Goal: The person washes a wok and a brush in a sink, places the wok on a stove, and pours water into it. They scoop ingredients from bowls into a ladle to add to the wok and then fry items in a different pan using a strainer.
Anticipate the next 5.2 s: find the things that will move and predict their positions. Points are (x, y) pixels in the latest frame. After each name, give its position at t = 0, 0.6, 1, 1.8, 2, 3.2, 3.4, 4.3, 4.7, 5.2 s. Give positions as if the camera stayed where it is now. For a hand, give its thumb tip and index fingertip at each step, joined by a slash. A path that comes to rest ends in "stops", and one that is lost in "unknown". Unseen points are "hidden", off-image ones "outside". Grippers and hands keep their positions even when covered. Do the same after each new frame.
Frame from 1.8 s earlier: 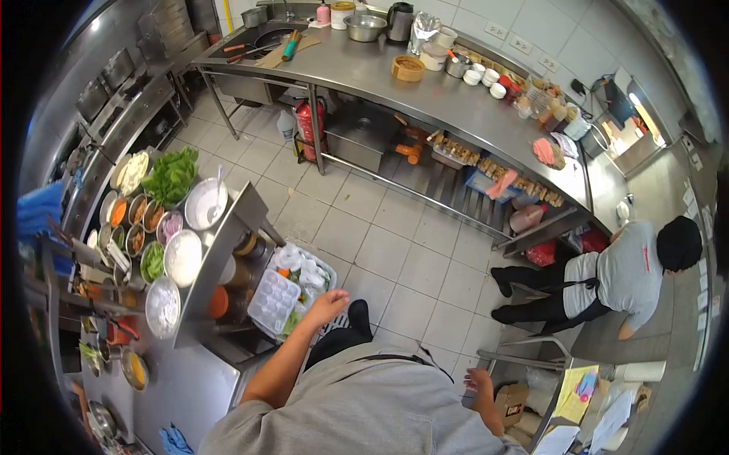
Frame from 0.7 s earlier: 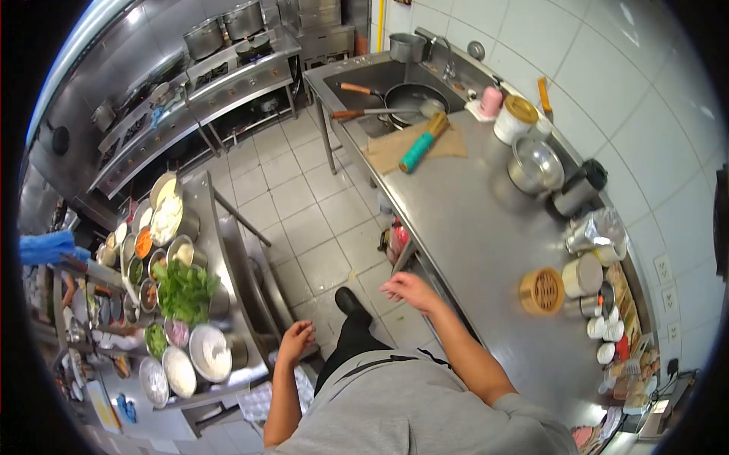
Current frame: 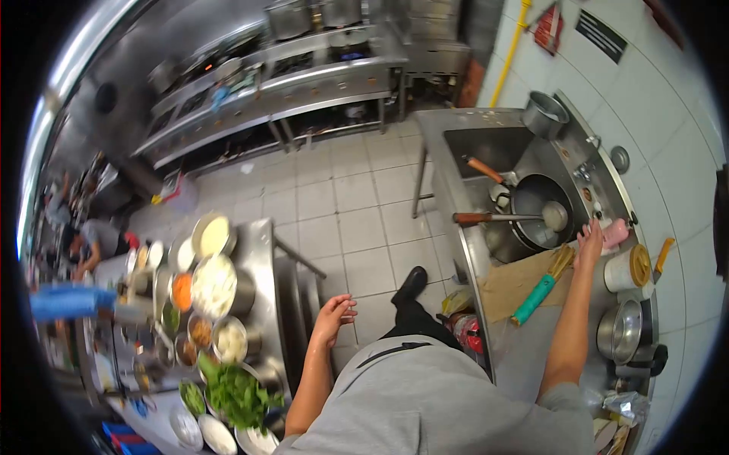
black wok with wooden handle: (539, 208) (539, 208) (539, 208) (539, 208) (541, 209) (525, 166) (512, 154) (540, 201) (541, 203) (540, 195)
long steel ladle with wooden handle: (515, 217) (515, 217) (515, 217) (515, 217) (517, 208) (548, 232) (573, 263) (583, 245) stops
bamboo wok brush with green handle: (542, 288) (542, 288) (542, 288) (542, 288) (542, 288) (542, 288) (542, 288) (561, 262) (553, 227) (553, 207)
left hand: (348, 302)/(351, 297) (481, 140)/(482, 144) (542, 159)/(543, 164) (528, 165)/(532, 167) (497, 172)/(495, 181) (463, 158)/(465, 156) (445, 143)/(450, 142) (495, 197)/(493, 196) (498, 198)/(496, 197) (496, 190)/(495, 188)
right hand: (595, 224)/(594, 220) (575, 171)/(581, 170) (578, 147)/(574, 147) (497, 188)/(493, 196) (512, 192)/(506, 190) (514, 266)/(537, 253) (540, 297)/(562, 289) (547, 267)/(565, 266) (547, 225)/(559, 219) (546, 212)/(553, 202)

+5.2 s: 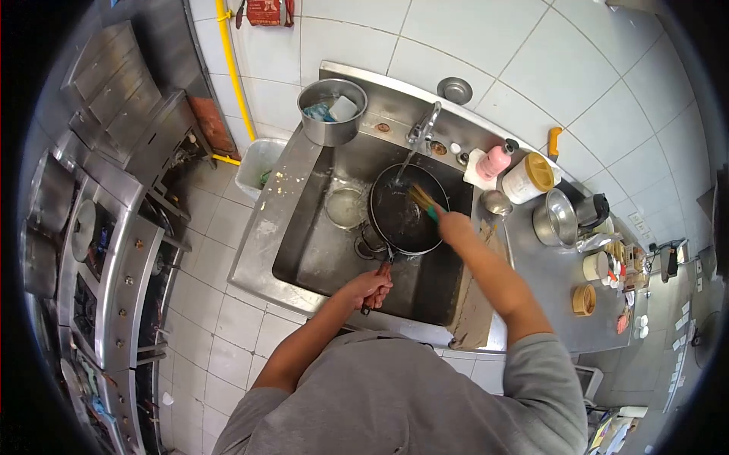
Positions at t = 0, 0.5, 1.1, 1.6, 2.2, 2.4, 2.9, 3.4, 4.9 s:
bamboo wok brush with green handle: (431, 209) (398, 206) (439, 215) (440, 206) (395, 219) (398, 217) (408, 239) (392, 217) (469, 236)
left hand: (392, 285)/(387, 281) (386, 284)/(382, 281) (387, 280)/(383, 276) (392, 280)/(387, 277) (388, 277)/(384, 276) (388, 277)/(383, 276) (388, 279)/(384, 277) (385, 275)/(381, 273) (362, 278)/(359, 274)
right hand: (439, 232)/(432, 210) (402, 219)/(403, 204) (439, 239)/(432, 213) (444, 233)/(437, 206) (398, 218)/(395, 223) (399, 218)/(398, 219) (433, 271)/(432, 242) (408, 242)/(412, 217) (490, 249)/(480, 253)

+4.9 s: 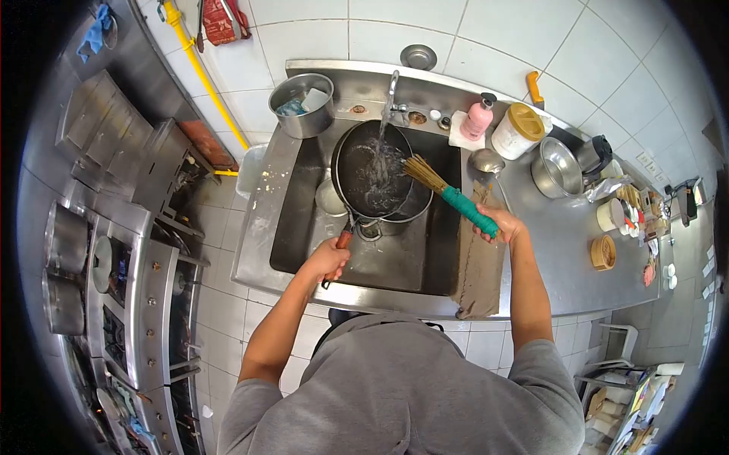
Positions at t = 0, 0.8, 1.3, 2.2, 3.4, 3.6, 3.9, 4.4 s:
black wok with wooden handle: (372, 172) (354, 177) (392, 178) (394, 179) (284, 191) (235, 195) (173, 246) (175, 342)
long steel ladle with wooden handle: (505, 204) (505, 204) (505, 204) (505, 204) (464, 206) (406, 218) (424, 207) (342, 243)
bamboo wok brush with green handle: (451, 196) (448, 191) (400, 206) (414, 223) (487, 226) stops
left hand: (349, 256)/(346, 252) (335, 273)/(333, 270) (369, 254)/(366, 253) (368, 253)/(363, 252) (280, 301)/(273, 296) (262, 315)/(255, 310) (228, 345)/(224, 343) (230, 389)/(229, 389)
right hand: (477, 206)/(470, 213) (467, 214)/(465, 215) (416, 219)/(413, 203) (434, 235)/(430, 216) (493, 264)/(489, 251) (449, 267)/(444, 248) (470, 257)/(464, 229) (344, 247)/(348, 246)

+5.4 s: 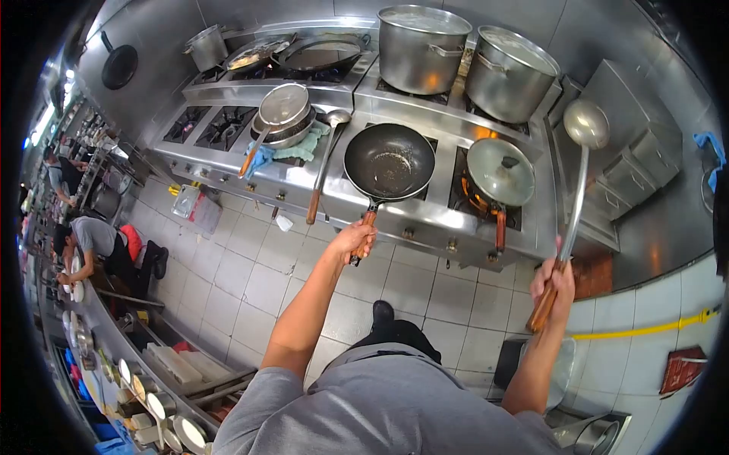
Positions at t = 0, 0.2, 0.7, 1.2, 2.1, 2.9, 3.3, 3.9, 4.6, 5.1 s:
black wok with wooden handle: (388, 163) (393, 150) (389, 142) stops
long steel ladle with wooden handle: (575, 216) (532, 99) (428, 22) (416, 1) (413, 18) (424, 144) (432, 32) outside (407, 113) (425, 143)
left hand: (374, 230)/(373, 230) (380, 204)/(378, 207) (330, 227)/(343, 235) (243, 347)/(246, 348) (264, 308)/(266, 311) (274, 313)/(276, 315) (275, 306)/(276, 308) (278, 332)/(279, 333) (274, 305)/(275, 307) (278, 305)/(280, 307)
right hand: (554, 269)/(558, 240) (523, 141)/(522, 131) (429, 26)/(432, 29) outside (440, 14)/(435, 26) (428, 208)/(439, 173) (428, 47)/(431, 46) outside (444, 132)/(427, 136) (427, 204)/(441, 168)

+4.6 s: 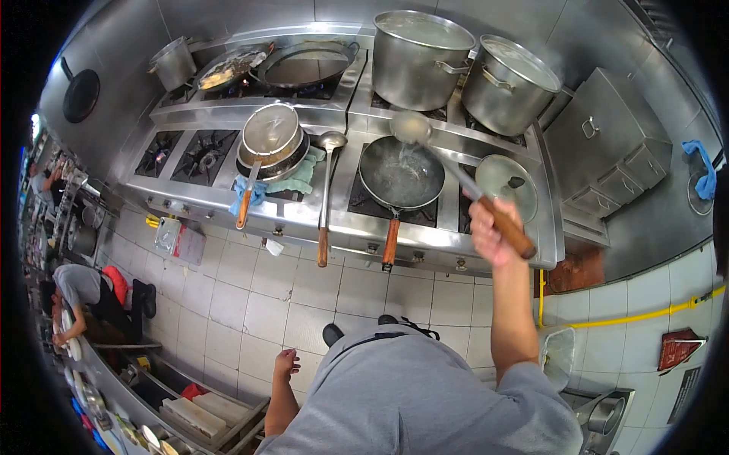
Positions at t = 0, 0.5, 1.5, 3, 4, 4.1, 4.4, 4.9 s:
long steel ladle with wooden handle: (461, 176) (462, 194) (461, 22) (468, 68) (473, 19) (488, 47) (470, 136) (447, 216)
left hand: (295, 351)/(295, 352) (300, 350)/(300, 351) (306, 373)/(307, 372) (298, 354)/(299, 354) (300, 361)/(301, 361) (302, 353)/(303, 353) stops
right hand: (499, 197)/(482, 202) (465, 255)/(476, 217) (485, 6)/(483, 13) (463, 110)/(475, 84) (504, 7)/(502, 16) (527, 42)/(522, 56) (514, 150)/(500, 162) (456, 267)/(461, 231)

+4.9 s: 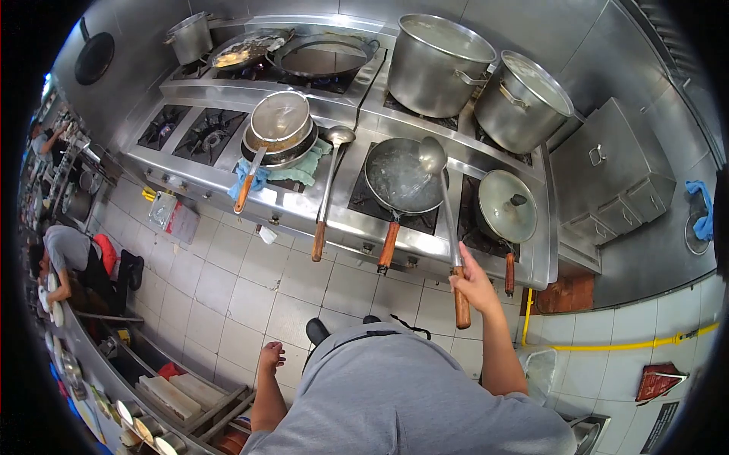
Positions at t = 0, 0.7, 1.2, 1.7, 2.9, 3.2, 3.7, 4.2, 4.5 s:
long steel ladle with wooden handle: (450, 226) (477, 53) (487, 36) (508, 107) (470, 58) (481, 39) (508, 51) (465, 202) (447, 238)
left hand: (281, 344)/(281, 345) (285, 360)/(285, 360) (288, 370)/(288, 369) (281, 349)/(282, 349) (286, 362)/(287, 362) (295, 378)/(295, 377) (281, 348)/(281, 349) (293, 348)/(293, 348) (295, 353)/(295, 353)
right hand: (453, 278)/(462, 243) (474, 51)/(478, 57) (514, 25)/(513, 33) (547, 119)/(523, 123) (466, 58)/(467, 64) (495, 27)/(495, 34) (541, 47)/(534, 59) (498, 216)/(485, 225) (452, 287)/(455, 255)

